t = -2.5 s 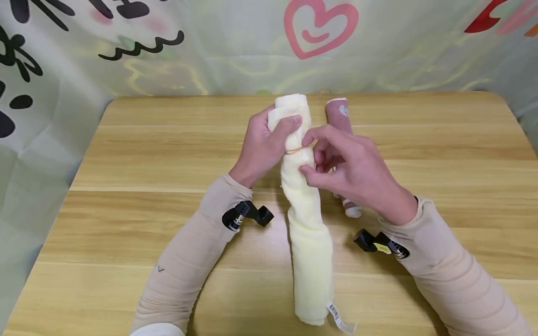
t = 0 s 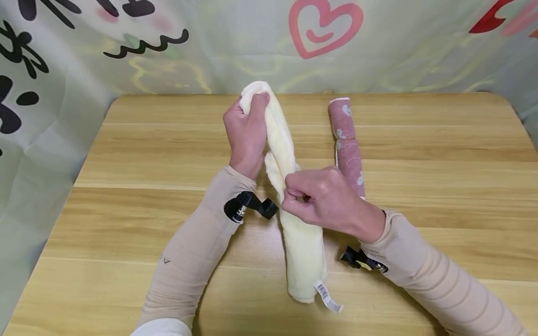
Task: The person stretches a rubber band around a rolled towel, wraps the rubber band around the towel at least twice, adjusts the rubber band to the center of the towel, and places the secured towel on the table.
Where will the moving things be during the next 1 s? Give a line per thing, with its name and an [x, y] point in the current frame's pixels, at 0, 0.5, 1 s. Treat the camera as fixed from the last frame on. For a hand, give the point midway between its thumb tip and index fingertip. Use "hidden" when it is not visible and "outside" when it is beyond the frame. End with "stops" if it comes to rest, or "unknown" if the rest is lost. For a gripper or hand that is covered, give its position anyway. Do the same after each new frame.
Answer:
right hand: [303, 198] [299, 205] [296, 180]

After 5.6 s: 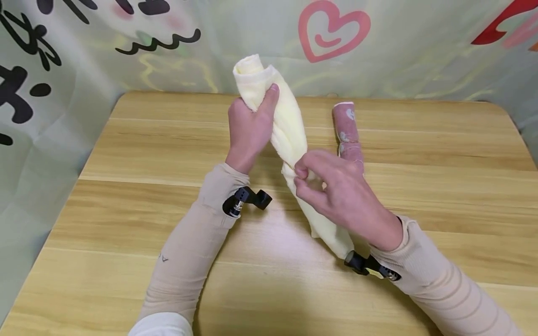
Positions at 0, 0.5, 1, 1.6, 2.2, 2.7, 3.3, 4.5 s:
rolled pale yellow towel: [293, 161] [290, 161] [287, 161] [290, 162] [300, 155] [300, 155] [304, 153] [302, 151]
orange rubber band: [290, 167] [287, 173] [286, 172] [293, 169] [302, 159] [302, 158] [304, 155] [303, 151]
left hand: [278, 94] [270, 88] [265, 82] [270, 72] [287, 78] [280, 77] [292, 69] [289, 68]
right hand: [307, 180] [307, 188] [301, 185] [293, 169] [294, 166] [298, 173] [303, 174] [305, 176]

